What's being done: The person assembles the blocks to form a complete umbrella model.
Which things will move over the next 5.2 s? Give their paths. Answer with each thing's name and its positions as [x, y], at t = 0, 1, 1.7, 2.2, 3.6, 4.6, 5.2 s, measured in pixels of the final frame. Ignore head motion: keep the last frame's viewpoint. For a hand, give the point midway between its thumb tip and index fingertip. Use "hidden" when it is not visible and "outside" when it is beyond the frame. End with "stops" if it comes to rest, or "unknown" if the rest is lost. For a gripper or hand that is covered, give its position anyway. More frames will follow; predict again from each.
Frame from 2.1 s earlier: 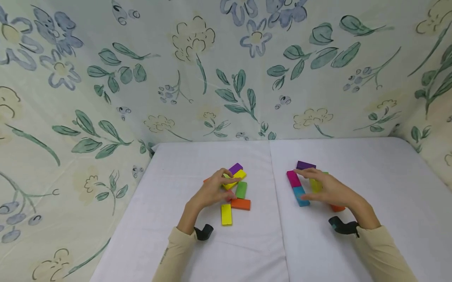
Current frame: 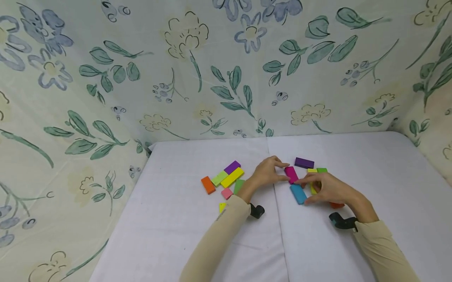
magenta block: [292, 175] [292, 174] [276, 171] [257, 172] [259, 174] stops
blue block: [299, 194] [301, 194] [296, 191] [268, 196] [262, 194] stops
left hand: [294, 173] [297, 174] [280, 171] [262, 172] [264, 173] [264, 174] [266, 181]
right hand: [304, 195] [306, 196] [302, 194] [274, 198] [265, 197] [264, 195] [294, 187]

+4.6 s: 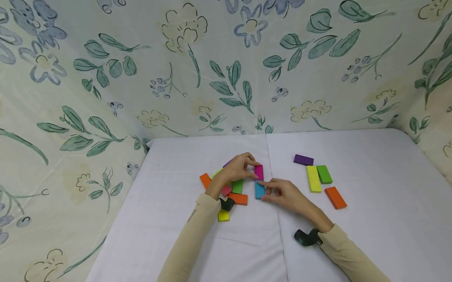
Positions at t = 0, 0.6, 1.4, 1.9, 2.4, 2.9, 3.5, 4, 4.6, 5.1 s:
orange block: [335, 197] [335, 197] [336, 197] [333, 197] [323, 195] [283, 202] [262, 211] stops
right hand: [263, 192] [293, 185] [340, 199] [338, 199] [328, 198] [286, 206] [264, 214] stops

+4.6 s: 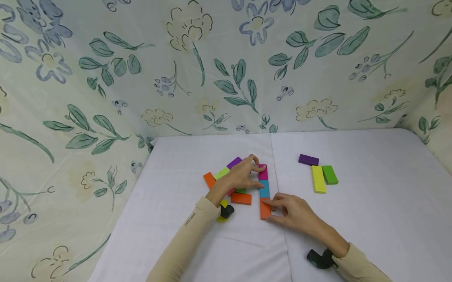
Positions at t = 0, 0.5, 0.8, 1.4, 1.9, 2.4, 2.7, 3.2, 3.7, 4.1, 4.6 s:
long pale yellow block: [319, 179] [319, 179] [319, 179] [319, 179] [319, 179] [319, 179] [318, 179] [313, 182] [308, 193] [306, 195] [305, 195]
left hand: [268, 179] [269, 178] [268, 183] [265, 187] [265, 188] [266, 188] [265, 187] [253, 180] [241, 175] stops
right hand: [268, 212] [270, 211] [281, 199] [330, 172] [332, 175] [323, 182] [323, 183] [320, 187] [315, 193] [314, 196] [315, 197]

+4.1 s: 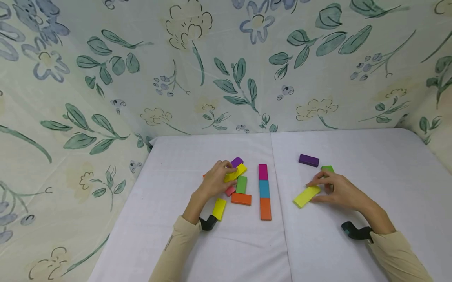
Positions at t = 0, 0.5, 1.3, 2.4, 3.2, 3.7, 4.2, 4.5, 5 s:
long pale yellow block: [307, 196] [305, 196] [303, 194] [303, 192] [303, 192] [303, 191] [289, 166] [278, 160] [276, 161]
left hand: [240, 177] [238, 175] [234, 174] [267, 194] [268, 200] stops
right hand: [315, 196] [315, 197] [309, 196] [310, 195] [310, 194] [309, 192] [296, 168] [285, 161] [282, 161]

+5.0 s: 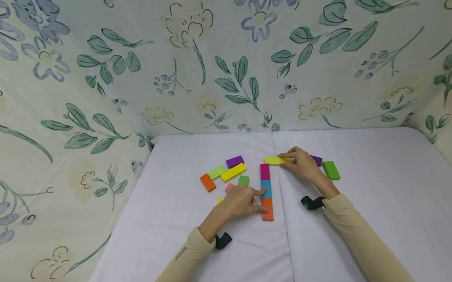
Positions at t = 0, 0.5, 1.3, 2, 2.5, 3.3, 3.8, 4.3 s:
long bright yellow block: [234, 172] [234, 172] [234, 172] [235, 171] [234, 171] [246, 161] [260, 155] [258, 158]
right hand: [284, 161] [282, 159] [270, 165] stops

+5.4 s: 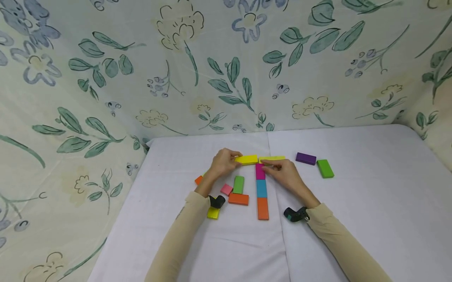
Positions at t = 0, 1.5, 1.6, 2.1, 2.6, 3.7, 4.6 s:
left hand: [246, 161] [247, 161] [247, 161] [259, 163] [262, 168] stops

